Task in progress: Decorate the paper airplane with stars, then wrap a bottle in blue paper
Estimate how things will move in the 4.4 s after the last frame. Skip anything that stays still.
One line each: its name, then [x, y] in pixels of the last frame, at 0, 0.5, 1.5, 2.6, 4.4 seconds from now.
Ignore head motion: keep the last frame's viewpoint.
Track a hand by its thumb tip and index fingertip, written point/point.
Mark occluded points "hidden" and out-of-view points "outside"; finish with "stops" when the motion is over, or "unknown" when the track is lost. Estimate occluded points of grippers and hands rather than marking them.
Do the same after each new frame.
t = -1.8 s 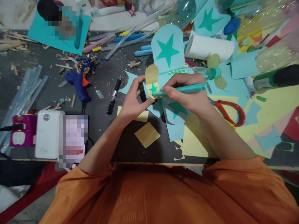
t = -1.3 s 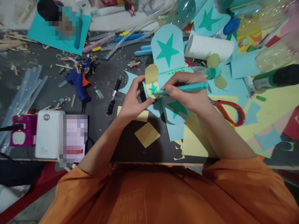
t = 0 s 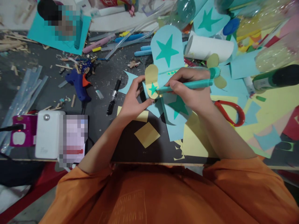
left hand: [155, 102]/[148, 78] [155, 103]/[148, 78] [155, 102]/[148, 78] [154, 101]/[148, 78] [164, 114]/[171, 99]

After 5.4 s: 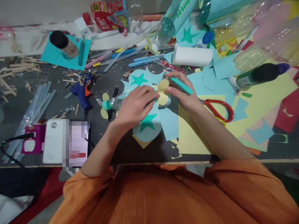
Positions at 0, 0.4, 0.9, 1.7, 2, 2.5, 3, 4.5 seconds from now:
teal marker pen: [180, 85] [183, 86] [192, 103] [186, 102] [192, 100] [201, 100] [186, 103] [186, 92]
right hand: [165, 91]/[165, 79] [173, 85]/[172, 77] [171, 99]/[172, 95] [165, 100]/[165, 101] [169, 99]/[170, 100] [178, 96]/[179, 95] [169, 99]/[168, 96] [162, 91]/[166, 94]

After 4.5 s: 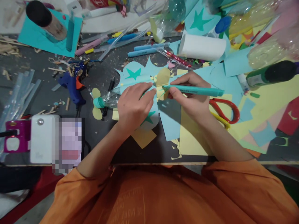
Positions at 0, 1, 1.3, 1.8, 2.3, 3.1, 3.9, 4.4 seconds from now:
teal marker pen: [194, 90] [200, 94] [194, 90] [197, 93] [190, 95] [201, 93] [195, 89] [196, 88]
right hand: [166, 88]/[170, 91] [168, 92]/[172, 98] [168, 87]/[171, 92] [169, 92]/[174, 98] [167, 93]/[167, 96] [172, 93]/[174, 99] [166, 88]/[170, 89] [169, 89]/[171, 90]

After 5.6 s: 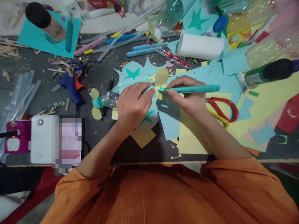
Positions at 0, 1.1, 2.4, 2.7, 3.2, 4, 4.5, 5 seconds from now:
right hand: [164, 91]/[166, 91] [166, 92]/[167, 96] [167, 93]/[167, 96] [167, 91]/[168, 94] [168, 92]/[167, 94] [167, 93]/[168, 96] [169, 91]/[169, 96] [166, 94]/[165, 97]

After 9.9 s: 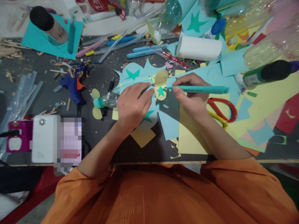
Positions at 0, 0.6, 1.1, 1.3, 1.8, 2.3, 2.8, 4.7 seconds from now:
teal marker pen: [198, 89] [185, 92] [194, 90] [201, 88] [197, 90] [188, 94] [209, 91] hidden
bottle airplane with blue paper wings and yellow tail: [134, 95] [133, 95] [134, 95] [133, 95] [133, 95] [134, 95] [133, 96] [134, 58]
left hand: [150, 95]/[154, 93] [149, 94]/[154, 92] [150, 95]/[154, 93] [149, 95]/[154, 94] [150, 94]/[154, 93] [149, 95]/[155, 93] [150, 94]/[154, 93] [137, 89]/[135, 84]
right hand: [169, 88]/[170, 91] [162, 92]/[160, 92] [169, 88]/[168, 90] [174, 85]/[172, 88] [169, 91]/[170, 94] [163, 94]/[164, 98] [185, 81]/[179, 75] unknown

